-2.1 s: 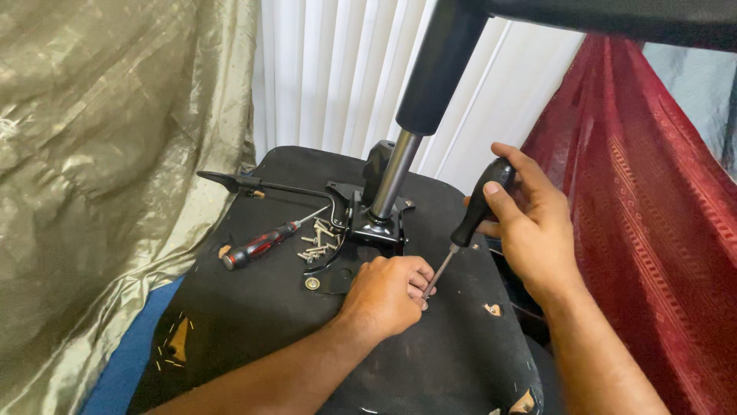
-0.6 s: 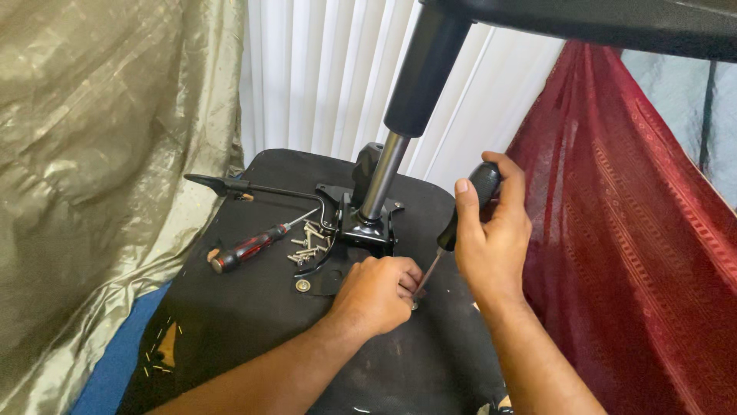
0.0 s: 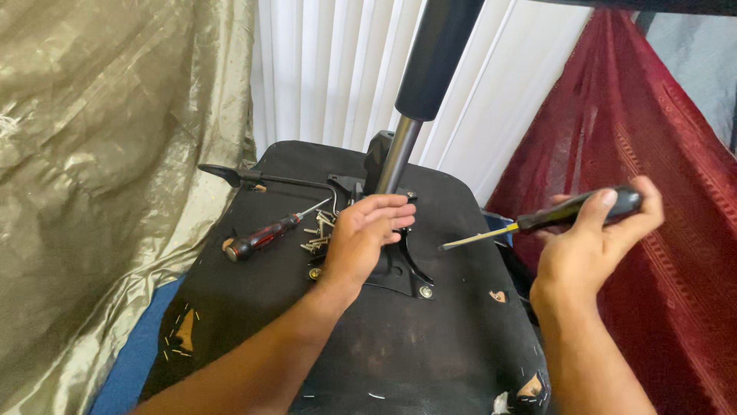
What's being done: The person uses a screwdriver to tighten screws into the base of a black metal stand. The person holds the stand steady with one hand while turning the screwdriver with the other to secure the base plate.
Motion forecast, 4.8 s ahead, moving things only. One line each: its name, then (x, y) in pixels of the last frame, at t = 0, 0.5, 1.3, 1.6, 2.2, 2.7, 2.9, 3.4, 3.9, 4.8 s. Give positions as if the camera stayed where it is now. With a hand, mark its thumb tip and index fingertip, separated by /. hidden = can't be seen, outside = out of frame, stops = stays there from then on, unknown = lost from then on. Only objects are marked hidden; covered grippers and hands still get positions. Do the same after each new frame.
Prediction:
black-handled screwdriver: (544, 218) (491, 271) (562, 191) (527, 202) (545, 199) (372, 190) (363, 184) (352, 190) (347, 187) (337, 186)
left hand: (391, 209)/(409, 196) (439, 306)/(438, 297) (208, 126)/(273, 120) (297, 129)/(298, 133) (290, 165)/(297, 165) (317, 275)/(317, 257) (316, 277)/(314, 267) (312, 277)/(315, 265) (312, 285)/(324, 265) (319, 276)/(317, 265)
right hand: (614, 191)/(639, 179) (523, 232)/(534, 221) (620, 198)/(598, 194) (563, 162)/(579, 142) (610, 184)/(608, 187) (395, 154)/(422, 107) (378, 149)/(401, 99) (363, 158)/(378, 105) (361, 156)/(364, 105) (344, 146)/(336, 97)

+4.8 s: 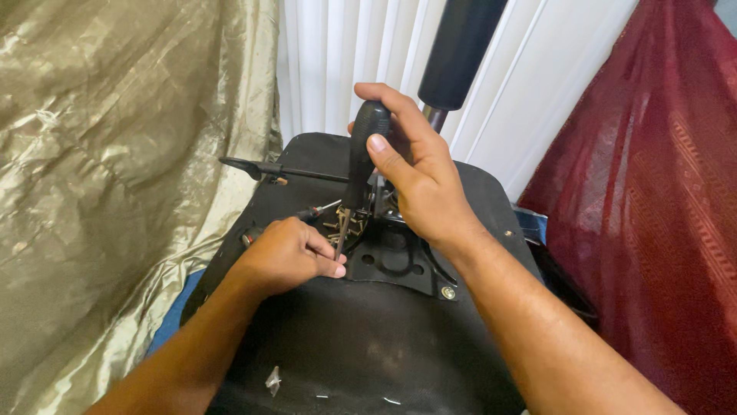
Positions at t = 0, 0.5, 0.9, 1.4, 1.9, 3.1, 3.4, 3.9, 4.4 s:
black-handled screwdriver: (358, 181) (363, 180) (361, 181) (373, 180) (371, 183) (345, 187) (355, 190) (360, 188) (357, 182)
left hand: (339, 274)/(338, 262) (340, 274)/(333, 263) (342, 275)/(331, 266) (337, 274)/(330, 266) (336, 276)/(324, 270) (338, 277)/(332, 262) (339, 275)/(333, 262) (336, 274)/(332, 265) (336, 275)/(328, 268)
right hand: (366, 139)/(358, 87) (377, 144)/(375, 90) (348, 148)/(367, 90) (374, 145)/(397, 94) (382, 143)/(395, 100) (342, 140)/(343, 87) (348, 126)/(362, 91) (353, 123)/(369, 97) (365, 150)/(358, 96)

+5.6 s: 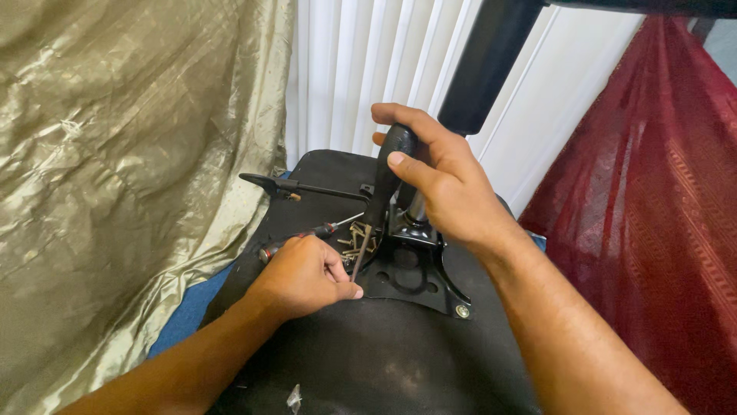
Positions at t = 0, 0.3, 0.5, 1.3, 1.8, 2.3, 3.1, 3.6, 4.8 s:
right hand: (389, 160)/(372, 112) (368, 169)/(376, 133) (387, 149)/(373, 117) (391, 152)/(400, 115) (375, 148)/(371, 109) (394, 133)/(381, 109) (373, 155)/(382, 117) (386, 151)/(387, 109) (407, 164)/(417, 114)

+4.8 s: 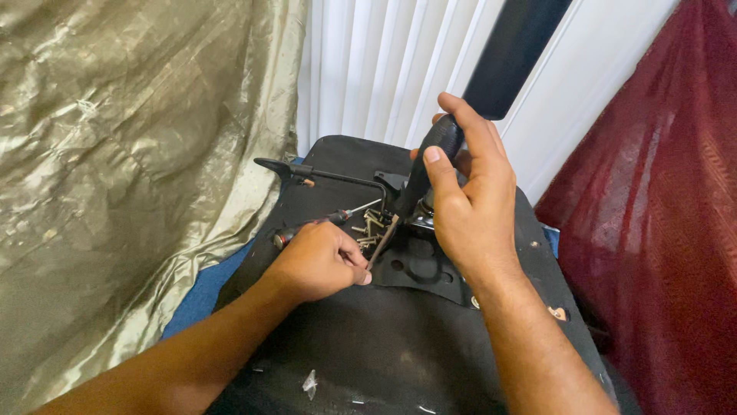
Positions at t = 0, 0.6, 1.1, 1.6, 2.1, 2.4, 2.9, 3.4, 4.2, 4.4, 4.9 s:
black-handled screwdriver: (412, 191) (412, 192) (413, 193) (411, 196) (417, 206) (416, 203) (413, 206) (400, 198) stops
left hand: (364, 280)/(359, 269) (360, 277)/(360, 266) (358, 274)/(360, 262) (377, 265)/(399, 234) (374, 275)/(397, 261) (398, 281)/(393, 263) (385, 277)/(390, 266) (370, 272)/(390, 264) (363, 270)/(388, 259) (363, 267)/(390, 255) (362, 271)/(387, 262)
right hand: (428, 152)/(441, 100) (436, 152)/(437, 95) (432, 144)/(430, 97) (414, 144)/(429, 98) (421, 167)/(448, 115) (450, 162)/(444, 122) (430, 163)/(431, 134) (399, 154)/(417, 118) (418, 133)/(407, 115) (396, 138)/(394, 112) (414, 139)/(400, 95)

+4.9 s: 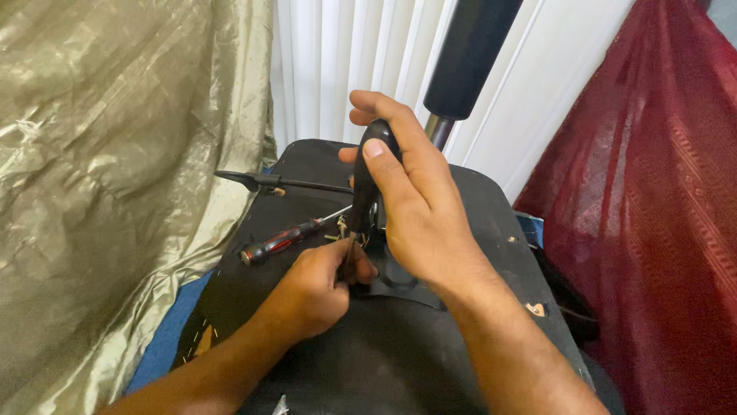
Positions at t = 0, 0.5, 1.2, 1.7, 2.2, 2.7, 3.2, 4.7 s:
right hand: (372, 149)/(356, 103) (362, 149)/(380, 122) (366, 157)/(392, 121) (357, 157)/(358, 104) (371, 154)/(378, 117) (356, 164)/(375, 124) (383, 166)/(382, 112) (385, 161)/(387, 119)

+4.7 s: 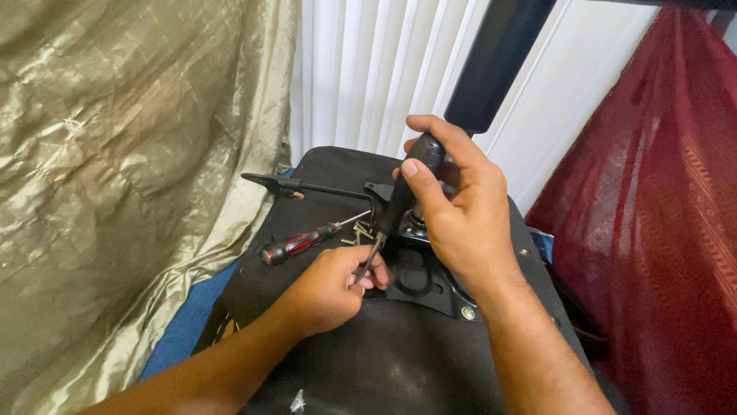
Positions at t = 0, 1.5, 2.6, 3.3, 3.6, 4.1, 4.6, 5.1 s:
left hand: (358, 286)/(378, 282) (356, 286)/(383, 264) (354, 283)/(383, 268) (353, 285)/(385, 273) (353, 288)/(385, 274) (351, 291)/(385, 278) (350, 286)/(385, 271) (350, 290)/(385, 270)
right hand: (408, 166)/(411, 126) (434, 166)/(430, 125) (417, 157)/(404, 121) (415, 159)/(418, 120) (405, 173)/(413, 124) (433, 171)/(435, 122) (426, 154)/(439, 121) (415, 157)/(435, 125)

